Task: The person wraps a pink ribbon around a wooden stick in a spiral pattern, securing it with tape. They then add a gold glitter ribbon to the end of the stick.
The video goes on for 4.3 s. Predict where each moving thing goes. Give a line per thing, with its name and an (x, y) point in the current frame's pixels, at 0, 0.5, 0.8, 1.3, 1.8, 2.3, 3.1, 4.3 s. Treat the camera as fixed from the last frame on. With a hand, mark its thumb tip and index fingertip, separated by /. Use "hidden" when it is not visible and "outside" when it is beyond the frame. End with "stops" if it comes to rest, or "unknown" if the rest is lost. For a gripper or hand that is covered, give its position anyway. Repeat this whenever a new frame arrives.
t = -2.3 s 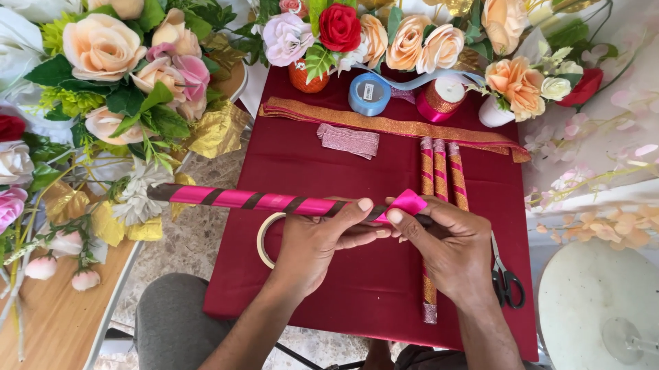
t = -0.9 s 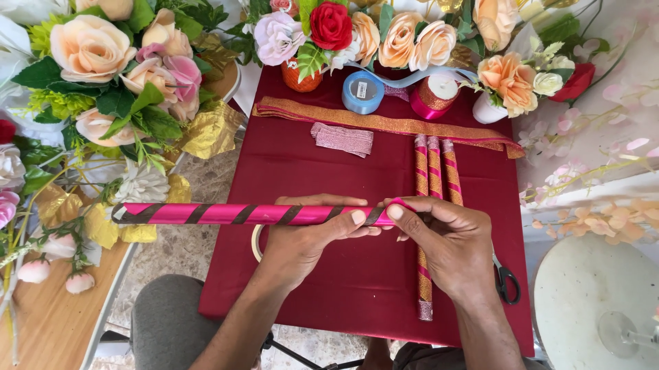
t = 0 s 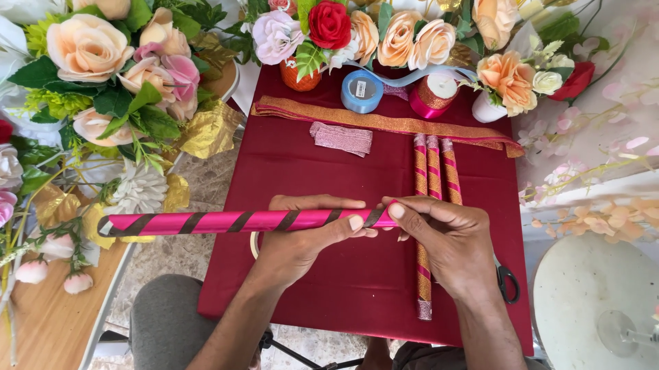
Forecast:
stick wrapped in pink ribbon: (268, 220) (268, 222) (288, 195) (272, 245) (281, 253) (284, 258) (293, 258) (335, 255)
left hand: (366, 223)/(366, 204) (361, 228)/(362, 203) (392, 282)/(383, 283) (370, 258)/(364, 218) (365, 253)/(366, 247) (368, 252)/(376, 242) (376, 250)/(384, 247) (381, 249)/(376, 241)
right hand: (393, 210)/(389, 203) (392, 216)/(384, 207) (409, 212)/(407, 193) (383, 253)/(381, 224) (376, 263)/(373, 235) (377, 270)/(373, 238) (382, 272)/(378, 238) outside

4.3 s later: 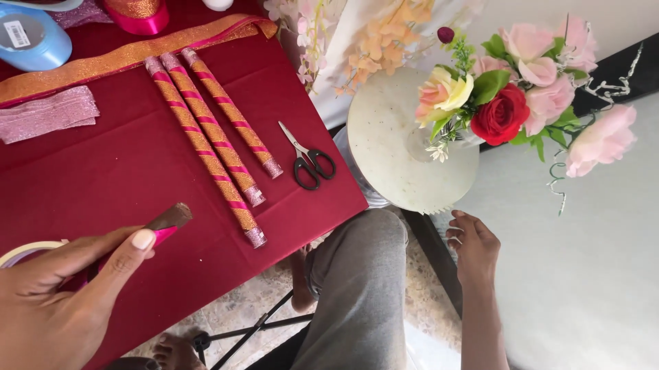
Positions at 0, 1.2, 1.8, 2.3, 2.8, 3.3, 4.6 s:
stick wrapped in pink ribbon: (77, 275) (59, 312) (15, 328) (26, 327) (19, 329) (21, 329) (12, 326)
left hand: (143, 230)/(143, 222) (171, 240)/(179, 228) (135, 241)/(161, 243) (138, 241)/(162, 251) (142, 236)/(129, 291) (130, 240)/(157, 253) (112, 242)/(138, 242)
right hand: (457, 218)/(451, 215) (428, 186)/(426, 191) (163, 234)/(175, 235) (181, 237)/(188, 237) (171, 242)/(178, 236) (172, 241)/(177, 237) (171, 223)/(164, 230)

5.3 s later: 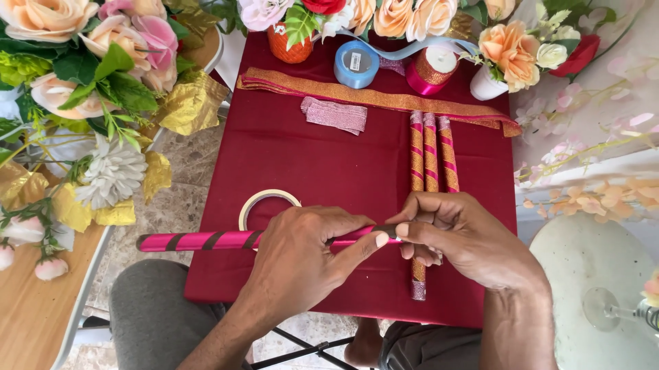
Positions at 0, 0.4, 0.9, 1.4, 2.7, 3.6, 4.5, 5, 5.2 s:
stick wrapped in pink ribbon: (273, 238) (269, 238) (267, 233) (297, 154) (243, 198) (268, 211) (189, 275) (357, 304) (356, 294)
gold glitter ribbon strip: (380, 100) (380, 100) (380, 100) (380, 100) (395, 102) (324, 96) (309, 310) outside (391, 347)
left hand: (385, 235)/(374, 227) (381, 235)/(372, 231) (376, 242)/(368, 229) (221, 163)/(243, 201) (223, 111)/(270, 150) (303, 145)/(314, 135) (240, 213)/(232, 247) (434, 309)/(407, 334) (422, 290)/(414, 311)
right hand: (397, 229)/(397, 242) (396, 230)/(384, 238) (390, 238)/(387, 246) (420, 193)/(410, 194) (310, 82)/(313, 77) (352, 85)/(353, 84) (346, 344)/(390, 369) (423, 360)/(431, 318) (419, 330)/(418, 299)

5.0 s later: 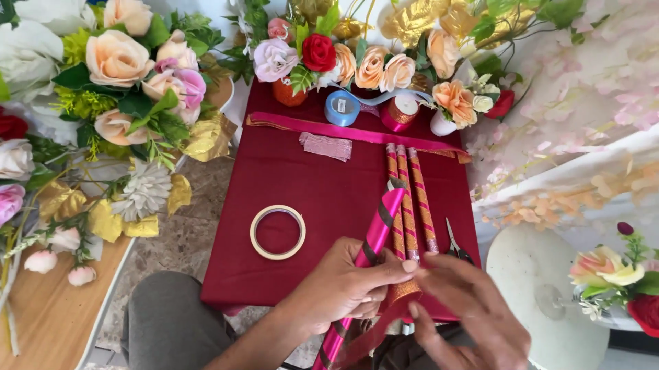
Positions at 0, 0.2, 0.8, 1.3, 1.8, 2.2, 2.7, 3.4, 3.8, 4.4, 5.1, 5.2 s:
stick wrapped in pink ribbon: (360, 272) (358, 271) (343, 261) (340, 254) (344, 238) (340, 239) (332, 244) (327, 247) (324, 250) (316, 253) (336, 221) (338, 223)
gold glitter ribbon strip: (389, 313) (388, 298) (405, 292) (388, 248) (386, 253) (382, 252) (377, 251) (375, 251) (373, 251) (370, 252) (383, 246) (388, 247)
left hand: (416, 269)/(399, 290) (407, 264)/(402, 279) (362, 210)/(372, 229) (377, 213)/(394, 205) (380, 214)/(397, 199) (381, 209)/(393, 200) (378, 210)/(386, 201) (379, 211)/(384, 198) (377, 211)/(384, 203) (374, 211)/(379, 203) (358, 216)/(363, 206) (357, 215)/(361, 229)
right hand: (411, 305)/(415, 272) (407, 290)/(404, 263) (419, 237)/(414, 220) (390, 216)/(391, 214) (393, 218)/(396, 220) (394, 215)/(399, 223) (389, 213)/(392, 221) (387, 212)/(392, 220) (385, 212)/(388, 218) (383, 213)/(386, 217) (478, 281)/(476, 283) (520, 323)/(516, 326)

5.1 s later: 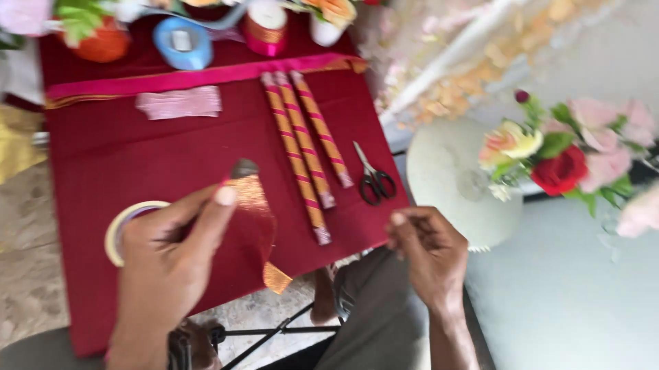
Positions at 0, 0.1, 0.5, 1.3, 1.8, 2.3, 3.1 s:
stick wrapped in pink ribbon: (201, 216) (201, 219) (215, 236) (222, 234) (208, 269) (199, 284) (181, 284)
gold glitter ribbon strip: (264, 228) (264, 229) (272, 231) (279, 232) (286, 243) (289, 246) (272, 241)
left hand: (227, 200)/(235, 182) (223, 200)/(239, 213) (223, 197)/(234, 219) (237, 204)/(242, 198) (273, 221)/(276, 205) (285, 224)/(303, 220) (272, 214)/(293, 239)
right hand: (396, 217)/(396, 218) (448, 238)/(445, 241) (498, 267)/(491, 264) (490, 262)/(490, 265) (506, 263)/(502, 265) (333, 221)/(326, 211) (297, 212)/(301, 205)

